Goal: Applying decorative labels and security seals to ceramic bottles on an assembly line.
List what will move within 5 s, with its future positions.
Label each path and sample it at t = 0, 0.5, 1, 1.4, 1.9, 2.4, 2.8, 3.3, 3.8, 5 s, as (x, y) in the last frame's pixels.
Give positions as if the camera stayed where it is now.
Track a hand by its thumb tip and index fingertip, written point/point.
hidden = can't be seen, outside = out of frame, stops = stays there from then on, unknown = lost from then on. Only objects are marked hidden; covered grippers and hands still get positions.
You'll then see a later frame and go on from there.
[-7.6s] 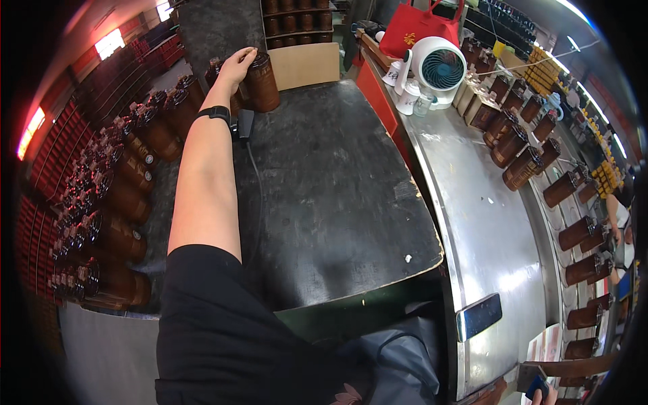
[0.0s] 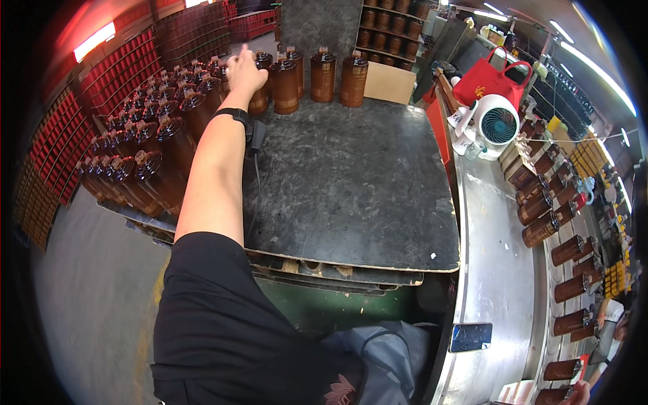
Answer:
brown ceramic bottle: hidden hidden hidden outside hidden outside outside (477, 403) stops
left hand: (259, 72)/(250, 56) (304, 68)/(306, 50) (433, 111)/(448, 97) (511, 320)/(525, 332) outside outside outside outside/(492, 394) (481, 403)/(484, 392) (486, 388)/(481, 385)

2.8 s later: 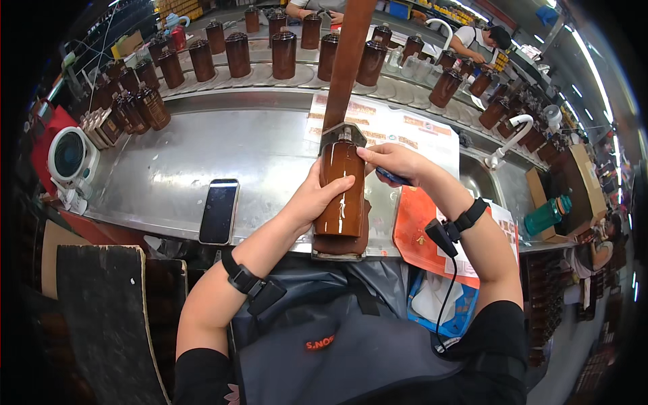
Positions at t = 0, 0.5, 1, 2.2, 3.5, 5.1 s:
brown ceramic bottle: (341, 187) (318, 182) (319, 191) (320, 190) stops
decorative gold label strip with green emblem: (393, 139) (393, 139) (378, 143) (378, 147) (437, 146) (330, 219)
blue plastic scraper: (392, 177) (382, 175) (415, 157) (417, 158) (460, 159) (381, 241)
left hand: (353, 176)/(339, 157) (320, 174)/(314, 158) (312, 184)/(308, 172) (288, 185)/(297, 178) (287, 181)/(292, 173) (297, 215)/(294, 216)
right hand: (358, 150)/(360, 173) (358, 148)/(355, 157) (399, 146)/(418, 149) (398, 149)/(414, 153) (453, 138)/(456, 138) (368, 212)/(364, 211)

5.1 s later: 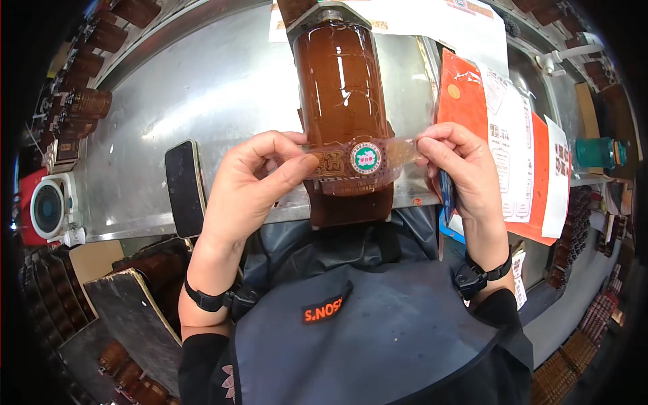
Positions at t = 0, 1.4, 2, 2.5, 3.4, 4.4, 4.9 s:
decorative gold label strip with green emblem: (363, 158) (362, 152) (362, 152) (363, 151) (359, 152) (351, 152) (354, 152)
blue plastic scraper: (446, 194) (443, 192) (437, 189) (436, 187) (438, 185) (412, 194) (415, 190)
left hand: (308, 164)/(305, 165) (304, 159)/(302, 158) (306, 159)/(301, 158) (309, 158)/(302, 157) (314, 147)/(283, 86) (334, 158)/(303, 86) (341, 160)/(303, 86)
right hand: (425, 144)/(417, 139) (424, 141)/(415, 137) (417, 140)/(408, 136) (412, 139)/(406, 135) (415, 133)/(410, 99) (377, 153)/(373, 108) (383, 151)/(375, 108)

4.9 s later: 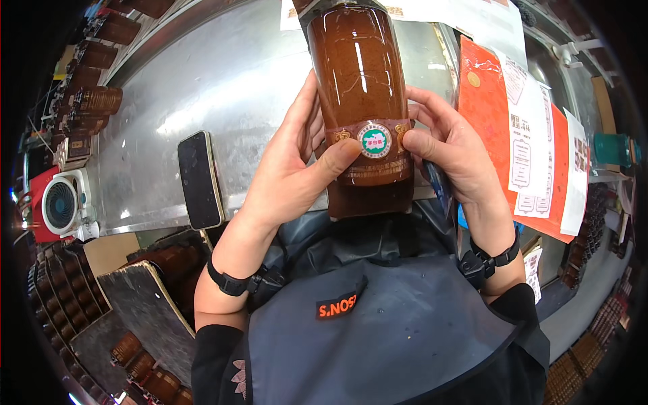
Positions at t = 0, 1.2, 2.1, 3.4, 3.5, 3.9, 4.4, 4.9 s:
decorative gold label strip with green emblem: (373, 140) (381, 138) (386, 136) (368, 139) (368, 139) (369, 139) (366, 140) (362, 138)
blue plastic scraper: (436, 180) (438, 179) (438, 182) (440, 181) (440, 180) (441, 173) (439, 181) (453, 193)
right hand: (403, 139)/(393, 94) (405, 135)/(396, 93) (403, 143)/(401, 90) (401, 133)/(390, 98) (402, 134)/(389, 98) (404, 130)/(390, 101) (402, 133)/(390, 99) (416, 140)/(404, 125)

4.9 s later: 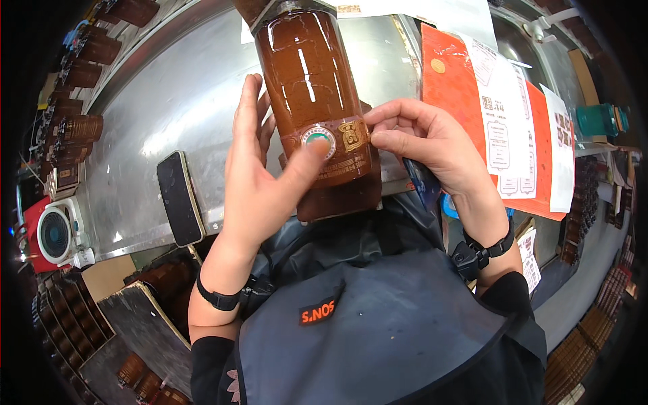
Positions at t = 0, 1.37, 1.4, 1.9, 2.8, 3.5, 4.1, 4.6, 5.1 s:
decorative gold label strip with green emblem: (322, 141) (310, 142) (310, 141) (317, 140) (330, 140) (337, 139) (334, 140) (325, 140) (318, 139)
blue plastic scraper: (423, 184) (389, 148) (389, 148) (386, 142) (425, 164) (439, 178) (427, 176) (412, 178) (403, 181)
left hand: (323, 141)/(254, 82) (347, 183)/(338, 125) (348, 183)/(340, 124) (336, 179)/(353, 124) (346, 191)/(267, 90) (333, 144)/(284, 78) (337, 142)/(282, 79) (340, 140)/(307, 78) (329, 142)/(301, 91)
right hand: (377, 135)/(366, 122) (401, 133)/(387, 115) (401, 132)/(387, 114) (395, 122)/(383, 108) (393, 114)/(396, 117) (410, 123)/(410, 102) (402, 124)/(397, 102) (375, 126)/(371, 96) (357, 137)/(353, 103)

